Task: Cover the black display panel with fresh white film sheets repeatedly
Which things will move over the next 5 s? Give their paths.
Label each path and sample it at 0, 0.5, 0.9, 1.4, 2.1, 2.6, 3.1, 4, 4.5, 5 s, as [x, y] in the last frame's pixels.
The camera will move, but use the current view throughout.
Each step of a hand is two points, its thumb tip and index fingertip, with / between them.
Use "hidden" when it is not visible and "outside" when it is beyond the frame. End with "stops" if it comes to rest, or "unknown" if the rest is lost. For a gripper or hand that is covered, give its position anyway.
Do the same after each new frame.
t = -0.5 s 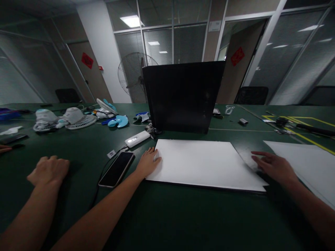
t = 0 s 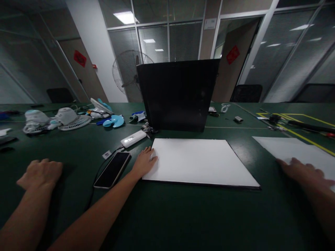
translucent white film sheet: [303, 162] [272, 162] [242, 162] [222, 163] [206, 162] [205, 166] [198, 163] [195, 160] stops
translucent white film sheet: hidden [301, 165] [301, 165] [301, 165] [301, 165] [301, 165] [301, 165] [301, 165] [301, 165] [317, 170]

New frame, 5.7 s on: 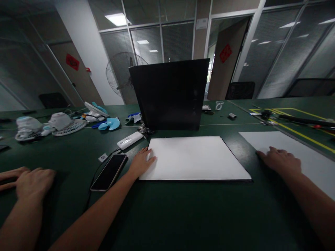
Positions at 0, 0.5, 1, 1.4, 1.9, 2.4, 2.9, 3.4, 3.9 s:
translucent white film sheet: [291, 157] [294, 158] [298, 160] [275, 154] [212, 154] [212, 155] [189, 159] stops

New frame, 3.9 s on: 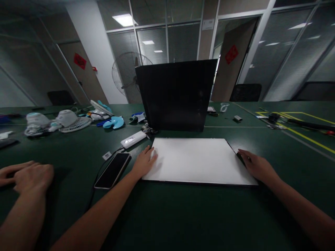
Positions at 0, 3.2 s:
black display panel: [196, 162] [294, 209]
translucent white film sheet: [196, 160] outside
left hand: [156, 155]/[154, 149] [272, 179]/[273, 181]
right hand: [242, 156]/[239, 152] [315, 201]/[305, 186]

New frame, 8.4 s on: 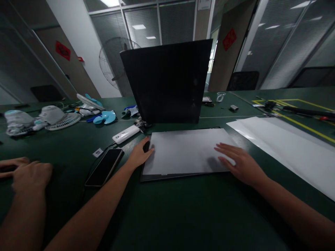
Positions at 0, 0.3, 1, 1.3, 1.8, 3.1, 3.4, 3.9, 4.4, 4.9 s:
translucent white film sheet: hidden hidden hidden hidden hidden [285, 145] [285, 145] [285, 145] [246, 118] [205, 151]
translucent white film sheet: [286, 146] [286, 146] [286, 146] [286, 146] hidden [194, 154] [190, 154] stops
left hand: [152, 149]/[149, 138] [147, 151]/[151, 141] [147, 148]/[150, 141] [147, 147]/[151, 144] [147, 148]/[151, 145] [151, 148]/[149, 142] stops
right hand: [221, 160]/[214, 148] [240, 147]/[239, 143] [260, 145]/[267, 139] [262, 147]/[268, 147] unknown

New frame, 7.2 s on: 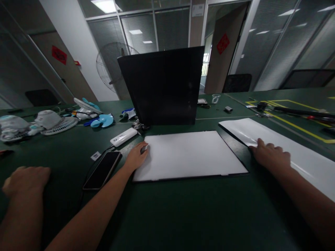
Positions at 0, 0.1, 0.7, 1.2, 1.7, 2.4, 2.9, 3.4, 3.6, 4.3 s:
glossy opaque white sheet: [280, 147] [280, 148] [206, 152] [206, 153] [187, 153] [186, 154] [187, 154] [188, 154] [186, 158] [182, 157]
right hand: [251, 145]/[259, 143] [255, 145]/[261, 141] [214, 172]/[205, 156] [244, 148]/[248, 148] [227, 154]/[227, 144] [230, 153]/[223, 145] [231, 153]/[224, 145] [234, 149]/[231, 140] [232, 151]/[228, 142] [220, 179]/[208, 157]

